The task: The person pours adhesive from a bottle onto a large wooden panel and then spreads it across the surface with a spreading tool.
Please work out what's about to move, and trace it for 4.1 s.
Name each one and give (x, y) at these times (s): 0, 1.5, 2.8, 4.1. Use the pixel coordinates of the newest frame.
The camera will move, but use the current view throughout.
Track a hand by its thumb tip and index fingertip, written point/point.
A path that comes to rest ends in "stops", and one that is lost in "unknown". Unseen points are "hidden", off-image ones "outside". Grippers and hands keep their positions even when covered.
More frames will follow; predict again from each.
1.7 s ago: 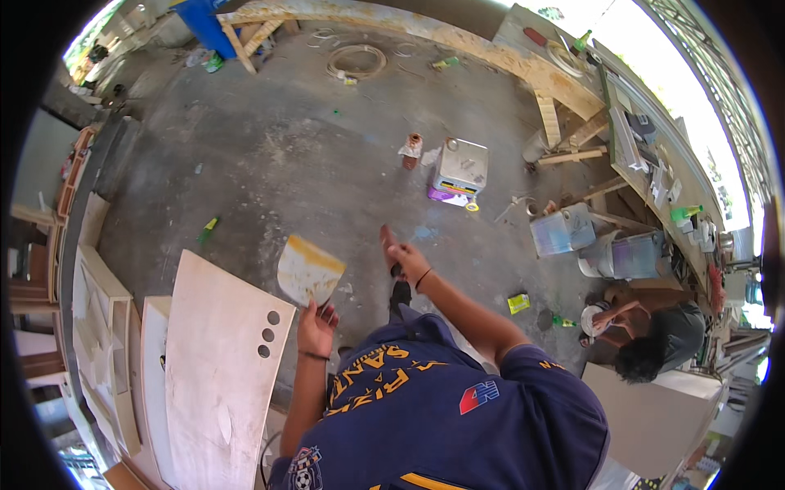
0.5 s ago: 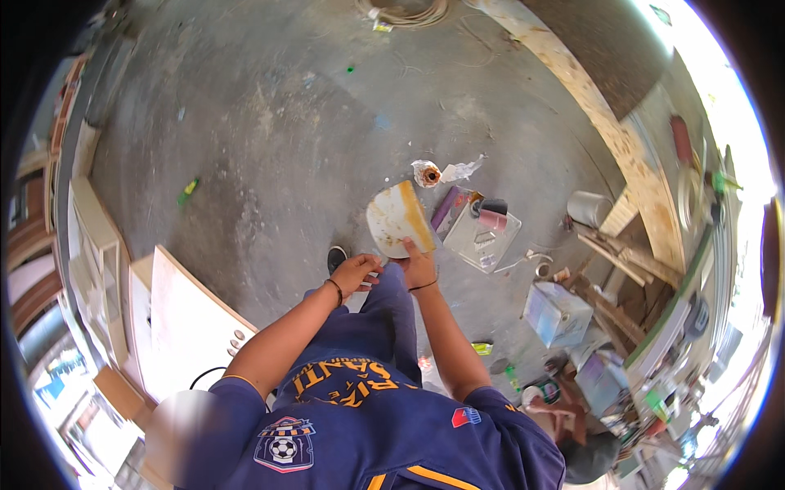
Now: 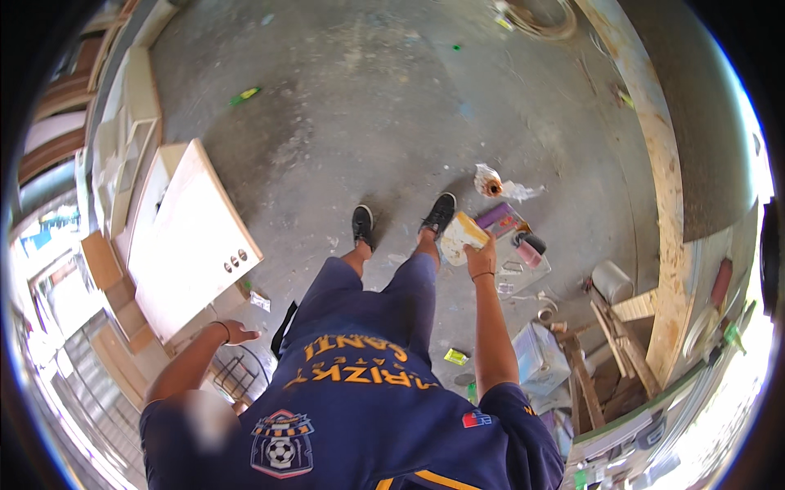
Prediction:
white glue-stained spreader: (462, 238) (450, 237) (498, 186) (203, 404)
plastic-wrapped adhesive bottle: (489, 183) (489, 183) (479, 194) (227, 377)
left hand: (263, 332)/(247, 325) (263, 315)/(263, 315) (311, 335)/(309, 333) (228, 390)/(216, 398)
right hand: (468, 245)/(485, 230) (464, 234)/(471, 227) (474, 198)/(489, 193) (220, 413)/(207, 401)

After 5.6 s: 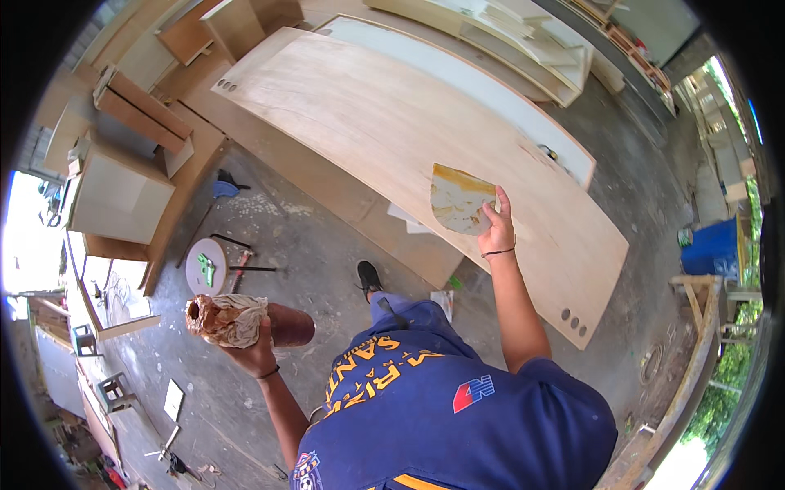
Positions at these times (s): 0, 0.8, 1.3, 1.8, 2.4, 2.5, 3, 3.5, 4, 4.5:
white glue-stained spreader: (462, 198) (332, 76) (352, 86) (359, 82) (331, 96) (327, 100) (328, 93) (326, 75) stops
plastic-wrapped adhesive bottle: (249, 322) (178, 138) (206, 71) (219, 43) (276, 25) (285, 19) (251, 18) (234, 11) (215, 30) (255, 21)
left hand: (266, 318)/(212, 316) (189, 138)/(171, 135) (214, 63)/(216, 54) (233, 31)/(239, 31) (283, 16)/(292, 16) (290, 9)/(301, 10) (260, 10)/(270, 8) (243, 3)/outside (225, 23)/(232, 20) (260, 13)/(272, 8)
right hand: (485, 206)/(496, 187) (339, 78)/(361, 66) (365, 81)/(366, 81) (366, 79)/(370, 83) (320, 97)/(341, 104) (320, 98)/(339, 106) (327, 92)/(341, 95) (328, 71)/(340, 75) (324, 64)/(337, 68) (327, 65)/(340, 69)

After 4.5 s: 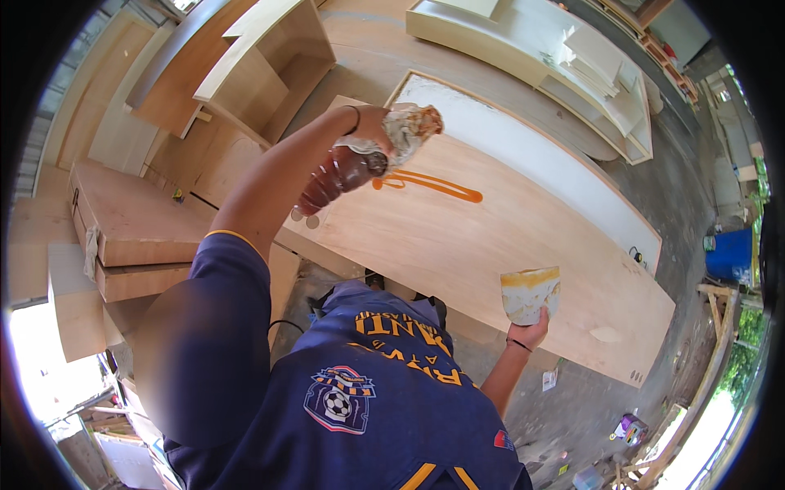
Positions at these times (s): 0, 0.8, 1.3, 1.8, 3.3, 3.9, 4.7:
white glue-stained spreader: (530, 294) (501, 196) (486, 216) (465, 225) (455, 213) (333, 145) (327, 164)
plastic-wrapped adhesive bottle: (365, 159) (403, 185) (283, 240) (257, 262) (271, 276) stops
left hand: (385, 153)/(391, 130) (415, 194)/(403, 144) (296, 240)/(265, 224) (261, 259)/(244, 266) (313, 301)/(306, 310) (344, 304)/(330, 298) (348, 306)/(335, 302)
right hand: (547, 308)/(547, 294) (518, 210)/(513, 194) (492, 220)/(491, 205) (466, 226)/(477, 218) (457, 211)/(466, 202) (324, 149)/(333, 153) (324, 171)/(328, 168)

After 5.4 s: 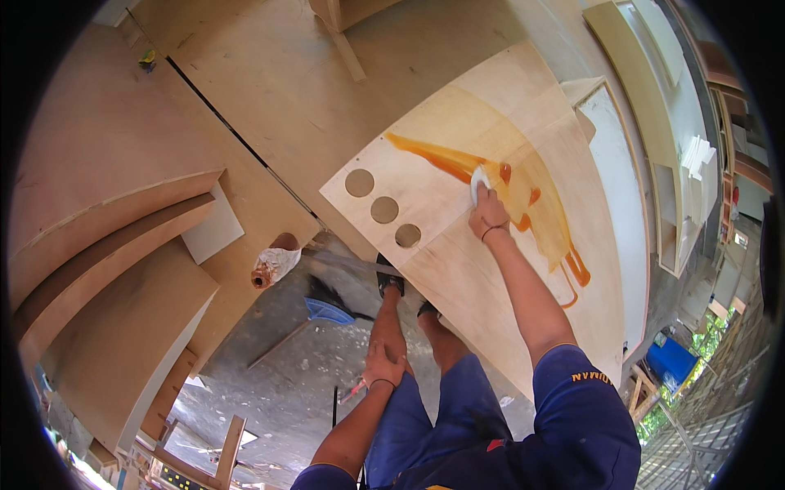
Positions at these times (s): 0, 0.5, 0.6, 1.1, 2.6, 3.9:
white glue-stained spreader: (480, 184) (429, 158) (472, 180) (511, 256) (497, 145) (535, 98)
left hand: (402, 358)/(379, 338) (401, 362)/(381, 342) (402, 362)/(382, 343) (409, 351)/(391, 334) (415, 346)/(393, 321) (413, 341)/(391, 316)
right hand: (485, 200)/(485, 177) (445, 182)/(424, 170) (486, 201)/(467, 191) (508, 267)/(508, 248) (509, 136)/(506, 130) (544, 99)/(548, 84)

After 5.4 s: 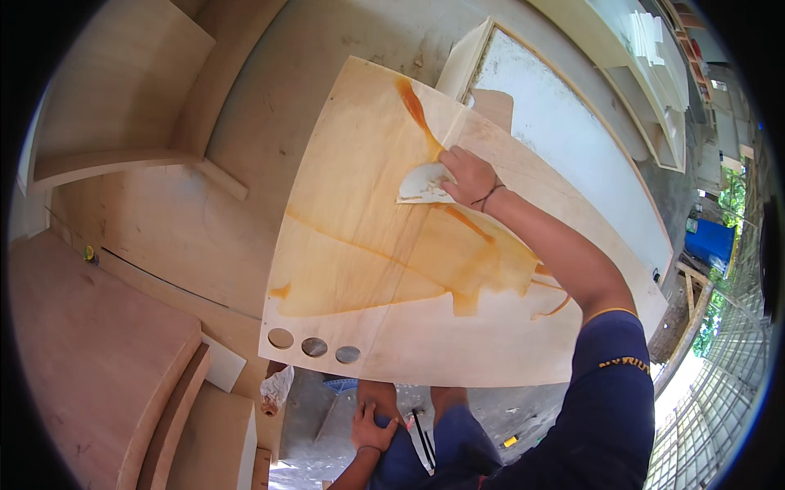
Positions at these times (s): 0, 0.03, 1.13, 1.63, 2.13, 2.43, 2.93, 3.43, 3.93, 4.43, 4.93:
white glue-stained spreader: (426, 184) (425, 175) (507, 72) (496, 116) (513, 202) (554, 118) (554, 128) (539, 199) (548, 270) (589, 204) (609, 171)
left hand: (398, 422)/(375, 404) (398, 422)/(375, 404) (400, 421)/(376, 404) (403, 419)/(379, 403) (405, 420)/(381, 405) (407, 421)/(383, 407) (407, 420)/(382, 405) (407, 420)/(383, 407) (410, 422)/(387, 409) stops
right hand: (453, 165)/(455, 145) (447, 160)/(448, 140) (514, 81)/(530, 68) (515, 122)/(525, 107) (526, 201)/(533, 184) (562, 133)/(577, 122) (560, 141)/(571, 130) (555, 203)/(563, 188) (563, 261)/(569, 242) (597, 209)/(608, 199) (610, 178)/(624, 174)

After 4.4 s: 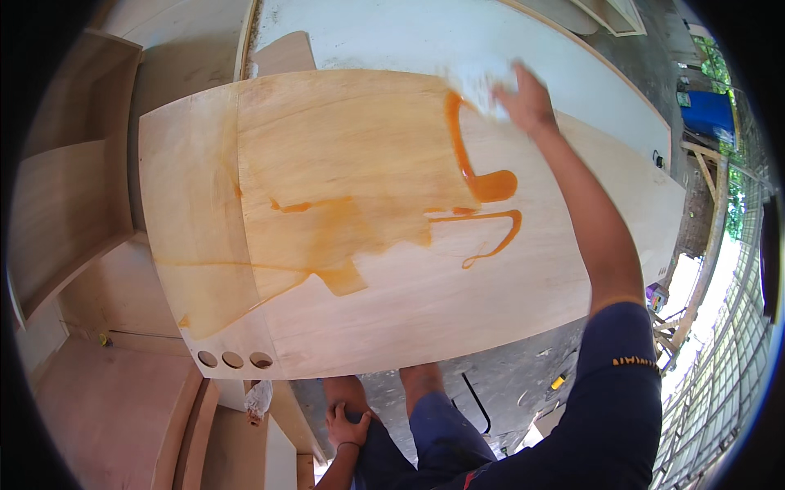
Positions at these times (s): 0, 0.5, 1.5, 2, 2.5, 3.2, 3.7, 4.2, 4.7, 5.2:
white glue-stained spreader: (483, 92) (501, 41) (532, 205) (553, 235) (514, 247) (424, 152) (279, 219) (343, 229) (153, 256) (220, 258)
left hand: (369, 415)/(345, 404) (368, 414)/(345, 402) (360, 414)/(336, 402) (360, 412)/(334, 398) (379, 418)/(355, 402) (406, 431)/(373, 419) (392, 433)/(364, 421) (386, 454)/(357, 439) unknown
right hand: (497, 92)/(511, 73) (507, 47)/(527, 35) (540, 206)/(551, 194) (560, 243)/(570, 234) (512, 273)/(520, 255) (407, 167)/(415, 157) (309, 224)/(282, 225) (335, 250)/(341, 237) (166, 277)/(172, 264) (231, 285)/(232, 262)

